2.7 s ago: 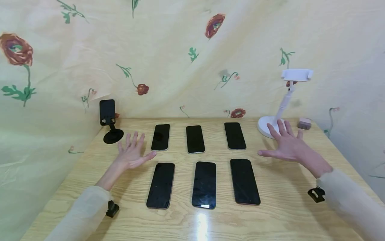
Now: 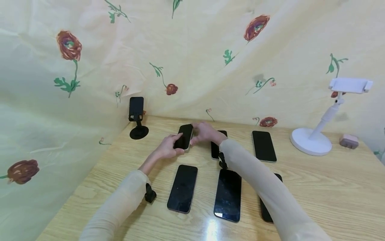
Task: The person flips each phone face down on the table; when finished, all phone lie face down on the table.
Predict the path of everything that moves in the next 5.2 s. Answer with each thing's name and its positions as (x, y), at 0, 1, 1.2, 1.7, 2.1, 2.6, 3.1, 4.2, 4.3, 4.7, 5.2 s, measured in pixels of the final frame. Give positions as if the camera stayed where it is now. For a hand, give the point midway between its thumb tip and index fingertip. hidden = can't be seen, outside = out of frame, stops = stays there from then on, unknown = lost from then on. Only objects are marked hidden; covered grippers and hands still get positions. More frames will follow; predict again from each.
white smartphone: (184, 137) (184, 134) (183, 134) (180, 134) (179, 135) (179, 134) (178, 134) (175, 136) (175, 136) stops
left hand: (189, 141) (189, 139) (188, 139) (186, 136) (185, 136) (185, 136) (182, 136) (178, 139) (178, 139) (177, 141) (174, 144)
right hand: (196, 134) (191, 129) (191, 128) (188, 129) (187, 129) (185, 132) (183, 135) (182, 141) (182, 141) (182, 144) (183, 146)

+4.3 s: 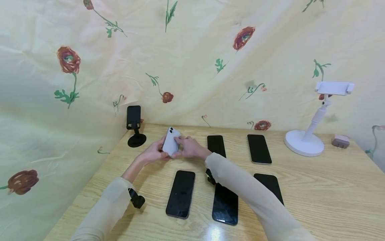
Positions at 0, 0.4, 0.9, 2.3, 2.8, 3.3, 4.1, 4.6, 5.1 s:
left hand: (174, 144) (173, 147) (171, 149) (214, 151) (221, 153) (223, 154) (225, 157) (224, 154) (223, 152)
right hand: (179, 146) (179, 149) (179, 151) (230, 145) (230, 148) (230, 148) (231, 148) (231, 148) (231, 145)

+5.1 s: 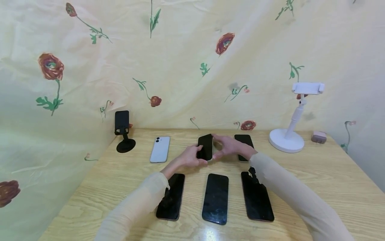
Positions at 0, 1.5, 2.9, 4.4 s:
white smartphone: (205, 147) (203, 144) (197, 144) (193, 147)
left hand: (211, 153) (211, 149) (204, 146) (197, 150)
right hand: (218, 145) (212, 140) (203, 140) (202, 149)

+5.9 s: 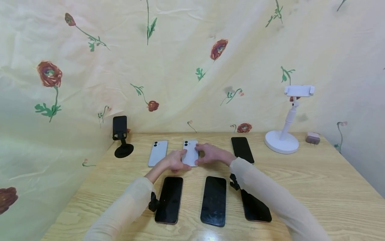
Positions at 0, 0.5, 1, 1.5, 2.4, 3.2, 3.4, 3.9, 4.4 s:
left hand: (195, 158) (214, 153) (244, 154) (247, 156) (247, 157) (248, 156) (247, 156) (248, 153) (248, 151)
right hand: (202, 154) (244, 139) (256, 145) (256, 150) (256, 150) (256, 149) (256, 148) (254, 145) (252, 143)

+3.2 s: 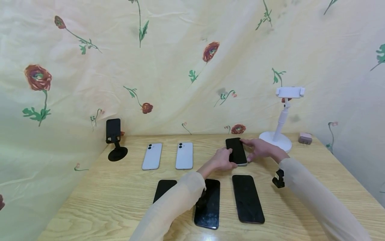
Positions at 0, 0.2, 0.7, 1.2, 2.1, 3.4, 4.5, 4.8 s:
white smartphone: (236, 151) (236, 151) (235, 149) (234, 148) (230, 145) (226, 149) (223, 151) (223, 151)
left hand: (241, 157) (241, 157) (242, 154) (241, 152) (240, 147) (234, 148) (227, 157) (227, 157)
right hand: (249, 150) (249, 149) (247, 146) (245, 144) (239, 142) (230, 145) (229, 153) (230, 153)

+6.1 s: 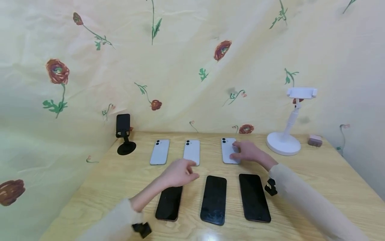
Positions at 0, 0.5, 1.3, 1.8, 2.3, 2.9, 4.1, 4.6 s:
left hand: (204, 170) (172, 194) (177, 201) (179, 205) (178, 205) (178, 205) (177, 203) (175, 202)
right hand: (236, 151) (204, 171) (187, 189) (186, 190) (185, 190) (184, 189) (182, 185) (180, 184)

